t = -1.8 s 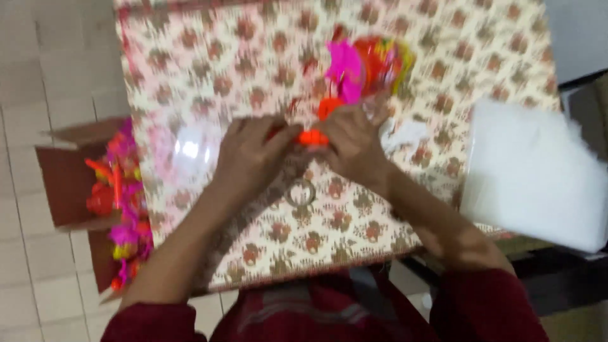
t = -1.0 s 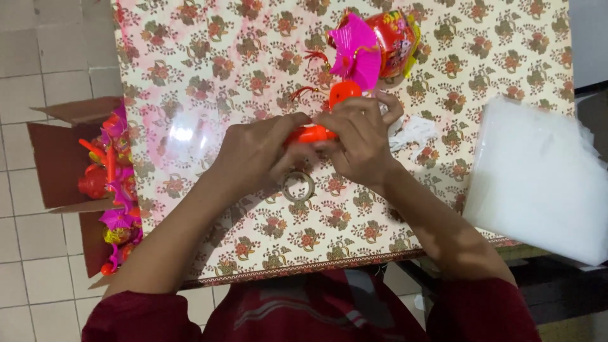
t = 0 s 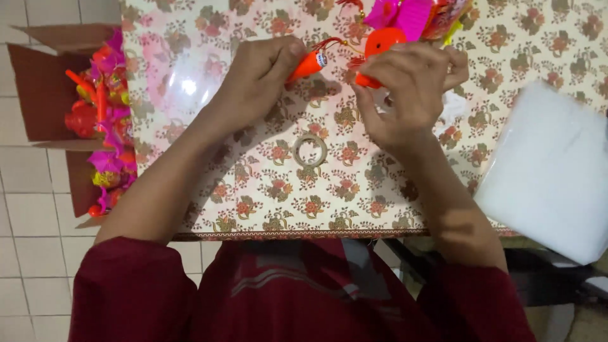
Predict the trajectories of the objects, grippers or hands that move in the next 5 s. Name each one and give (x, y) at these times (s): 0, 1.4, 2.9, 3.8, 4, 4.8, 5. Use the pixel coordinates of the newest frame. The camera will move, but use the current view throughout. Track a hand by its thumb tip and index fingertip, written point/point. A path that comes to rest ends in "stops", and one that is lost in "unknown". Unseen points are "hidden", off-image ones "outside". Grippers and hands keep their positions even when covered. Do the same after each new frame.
orange tube lantern handle: (302, 68) (312, 101) (305, 76) (316, 90) (316, 93) (315, 89) (326, 87)
blue and white batteries: (320, 60) (310, 154) stops
left hand: (298, 50)/(292, 84) (326, 103)/(311, 90) (314, 88)/(309, 65) (329, 102)/(316, 73) (331, 114)/(291, 91) (321, 104)/(318, 73) (330, 101)/(321, 77)
right hand: (363, 73)/(360, 71) (323, 119)/(320, 95) (330, 103)/(342, 73) (331, 102)/(336, 85) (333, 98)/(338, 85) (338, 99)/(341, 79) (340, 99)/(344, 80)

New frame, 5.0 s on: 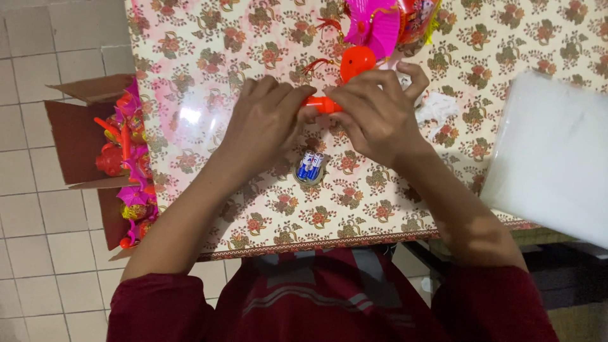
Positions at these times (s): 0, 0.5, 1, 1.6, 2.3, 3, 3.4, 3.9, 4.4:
red toy lantern with pink roof: (397, 17) (397, 17) (397, 17) (397, 17) (347, 54) (276, 39) (267, 24) (301, 54) (338, 105)
orange tube lantern handle: (315, 105) (313, 104) (308, 102) (309, 99) (269, 82) (194, 45) (183, 44) (223, 55) (306, 126)
white cloth: (435, 109) (435, 109) (435, 109) (435, 109) (435, 109) (435, 109) (352, 109) (357, 121) (402, 98)
left hand: (319, 116)/(310, 96) (312, 109)/(314, 95) (313, 113)/(305, 93) (299, 87)/(287, 89) (315, 106)/(285, 49) (263, 62)/(216, 23) (249, 57)/(195, 19) (288, 80)/(231, 29) (331, 151)/(306, 106)
right hand: (330, 114)/(332, 96) (324, 115)/(329, 94) (331, 112)/(336, 93) (368, 93)/(357, 77) (338, 91)/(371, 34) (344, 117)/(364, 39) (362, 88)/(342, 83) (347, 99)/(357, 87) (414, 86)/(423, 55)

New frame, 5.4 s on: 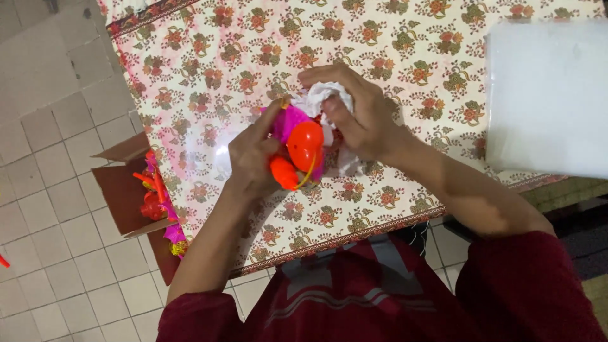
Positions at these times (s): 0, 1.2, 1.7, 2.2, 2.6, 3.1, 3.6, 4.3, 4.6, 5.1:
red toy lantern with pink roof: (304, 133) (283, 86) (286, 98) (279, 96) (282, 84) (282, 79) (282, 82) (317, 116) (302, 113) (302, 111)
orange tube lantern handle: (282, 171) (223, 99) (246, 120) (229, 120) (227, 112) (244, 115) (264, 137) (246, 128) (294, 166) (301, 177)
white cloth: (325, 105) (375, 40) (325, 90) (322, 100) (308, 110) (302, 114) (301, 118) (370, 34) (327, 103) (335, 78)
left hand: (307, 159)/(291, 136) (282, 110)/(225, 78) (313, 138)/(251, 106) (292, 125)/(225, 92) (279, 112)/(236, 85) (249, 105)/(258, 95) (240, 104)/(265, 90) (300, 161)/(267, 97) (301, 153)/(294, 134) (308, 140)/(305, 133)
right hand: (331, 102)/(308, 81) (374, 47)/(379, 22) (323, 87)/(335, 70) (316, 105)/(328, 89) (308, 112)/(319, 109) (310, 110)/(317, 112) (297, 125)/(307, 123) (392, 38)/(371, 29) (324, 106)/(335, 105) (352, 81)/(341, 69)

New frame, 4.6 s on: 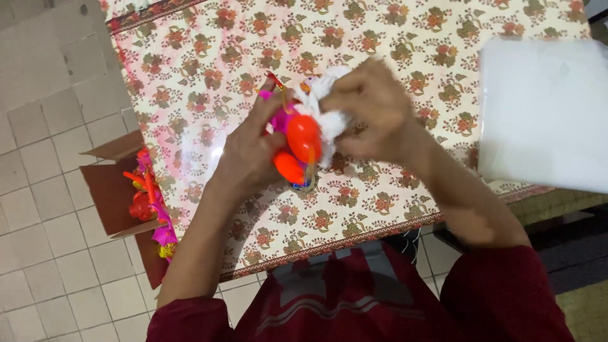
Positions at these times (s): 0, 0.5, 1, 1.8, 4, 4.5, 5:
red toy lantern with pink roof: (300, 116) (301, 113) (315, 107) (287, 92) hidden hidden (281, 164)
orange tube lantern handle: (290, 168) (297, 179) (260, 148) (217, 95) hidden hidden (241, 182)
white cloth: (325, 106) (333, 82) (348, 55) (343, 114) (335, 91) (333, 116) (331, 149)
left hand: (297, 156)/(290, 137) (305, 143)/(302, 135) (305, 155)/(277, 87) (271, 115)/(237, 75) unknown
right hand: (322, 109)/(332, 109) (349, 86)/(339, 74) (352, 62)/(346, 50) (328, 111)/(317, 75) (342, 92)/(331, 86) unknown

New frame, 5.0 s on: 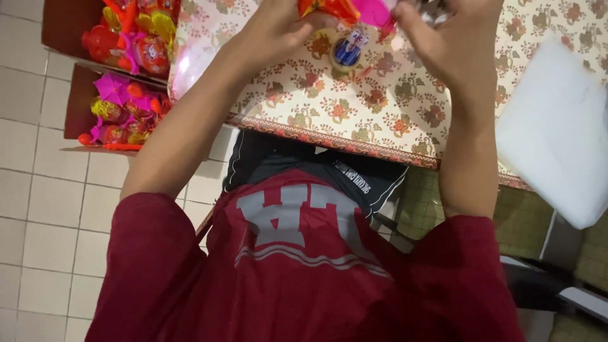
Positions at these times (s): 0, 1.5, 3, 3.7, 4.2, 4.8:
red toy lantern with pink roof: (361, 10) (366, 26) outside outside outside outside
orange tube lantern handle: (309, 6) (327, 68) (375, 25) outside outside outside
white cloth: (426, 13) (423, 14) outside outside outside outside
left hand: (331, 19)/(340, 1) (349, 35)/(352, 30) outside outside outside outside
right hand: outside/(402, 4) (411, 30)/(421, 27) outside outside/(407, 15) outside (396, 18)/(396, 32)

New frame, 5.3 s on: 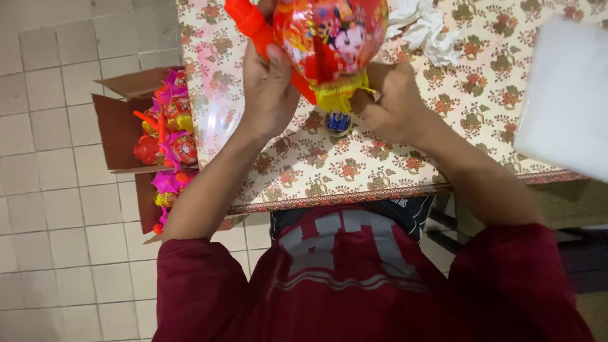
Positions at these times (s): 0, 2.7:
cardboard box of toy lanterns: (161, 198) (196, 218)
left hand: (277, 52)/(286, 7) (228, 245)/(216, 241)
right hand: (353, 95)/(348, 96) (161, 201)/(160, 193)

